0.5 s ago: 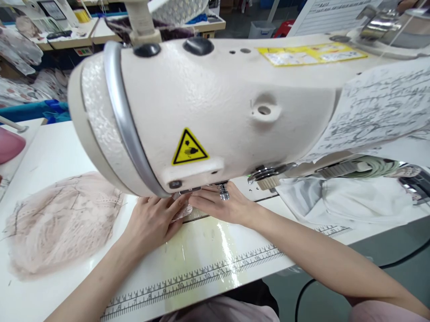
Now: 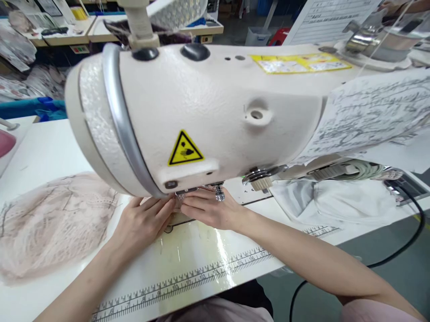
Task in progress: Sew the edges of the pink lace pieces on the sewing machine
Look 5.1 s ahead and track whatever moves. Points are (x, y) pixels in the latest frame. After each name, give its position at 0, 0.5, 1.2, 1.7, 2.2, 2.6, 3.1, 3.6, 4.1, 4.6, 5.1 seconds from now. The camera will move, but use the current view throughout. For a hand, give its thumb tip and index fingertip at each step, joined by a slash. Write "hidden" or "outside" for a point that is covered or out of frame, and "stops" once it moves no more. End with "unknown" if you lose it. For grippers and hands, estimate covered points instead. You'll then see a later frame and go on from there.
pink lace piece: (177, 206) (175, 202) (178, 198) hidden hidden hidden hidden hidden hidden hidden (130, 148)
left hand: (172, 209)/(175, 202) (168, 204)/(172, 197) (170, 205)/(178, 192) (173, 205)/(182, 191) (173, 205)/(176, 195) (174, 204)/(176, 189) (175, 204)/(174, 193) stops

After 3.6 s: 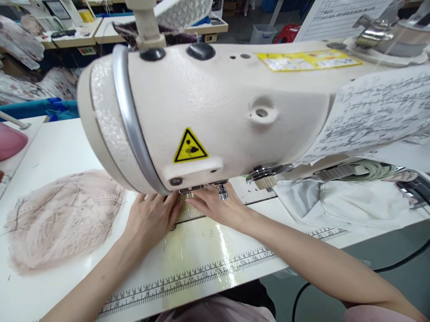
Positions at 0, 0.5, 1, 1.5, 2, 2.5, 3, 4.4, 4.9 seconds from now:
pink lace piece: (64, 220) (64, 220) (64, 220) (71, 214) (55, 227) (95, 251) (140, 279) (181, 229) (182, 228)
right hand: (189, 200)/(186, 184) (199, 184)/(205, 192) unknown

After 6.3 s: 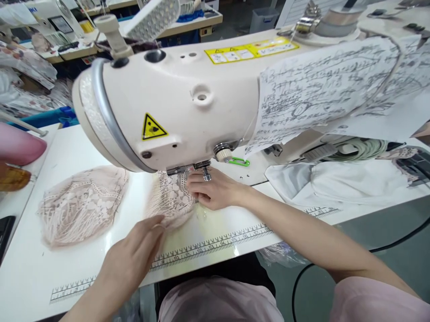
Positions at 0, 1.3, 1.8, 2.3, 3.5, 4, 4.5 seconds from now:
left hand: (157, 238)/(165, 229) (175, 201)/(178, 202) (176, 201)/(178, 194) (178, 201)/(182, 190) (168, 197)/(174, 193) (166, 194)/(172, 189) (171, 195)/(177, 180)
right hand: (199, 190)/(199, 198) (189, 201)/(186, 201) (185, 199)/(184, 202) (188, 192)/(186, 195) (184, 192)/(180, 198) (182, 191)/(177, 193) (186, 186)/(183, 189)

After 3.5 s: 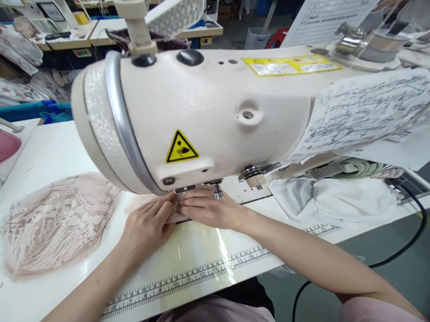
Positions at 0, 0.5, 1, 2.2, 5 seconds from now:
left hand: (169, 213)/(176, 207) (167, 209)/(174, 203) (172, 210)/(180, 193) (176, 211)/(186, 197) (166, 212)/(181, 194)
right hand: (187, 207)/(181, 213) (184, 205)/(179, 207) (189, 200)/(185, 203) (192, 187)/(191, 192) unknown

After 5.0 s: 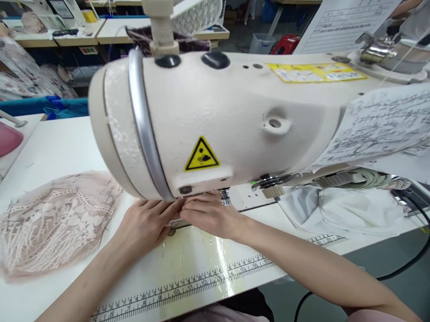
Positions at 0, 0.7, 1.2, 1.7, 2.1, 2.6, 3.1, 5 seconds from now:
pink lace piece: (178, 215) (183, 215) (187, 213) (188, 208) (189, 206) (178, 210) (178, 210) (185, 201)
left hand: (168, 216)/(184, 198) (177, 216)/(186, 197) (180, 217)/(189, 198) (180, 214)/(191, 196) (177, 217)/(192, 199) (172, 214)/(181, 200) (172, 213)/(182, 197) (182, 209)/(189, 195)

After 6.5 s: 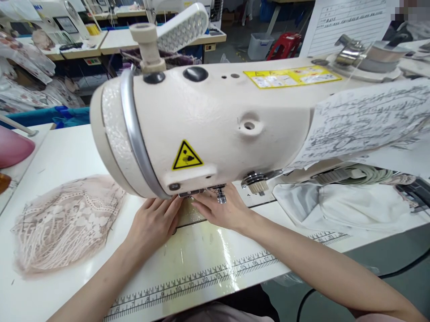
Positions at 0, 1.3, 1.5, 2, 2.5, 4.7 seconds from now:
pink lace piece: (68, 225) (68, 225) (68, 225) (68, 225) (68, 225) (190, 254)
left hand: (178, 208)/(185, 195) (177, 209)/(185, 195) (178, 208)/(184, 195) (176, 208)/(181, 196) (175, 207)/(181, 196) (191, 246)/(194, 228)
right hand: (194, 200)/(189, 189) (194, 200)/(192, 191) (195, 199)/(193, 190) (195, 202)/(190, 186) (206, 197)/(192, 192) (204, 204)/(193, 209)

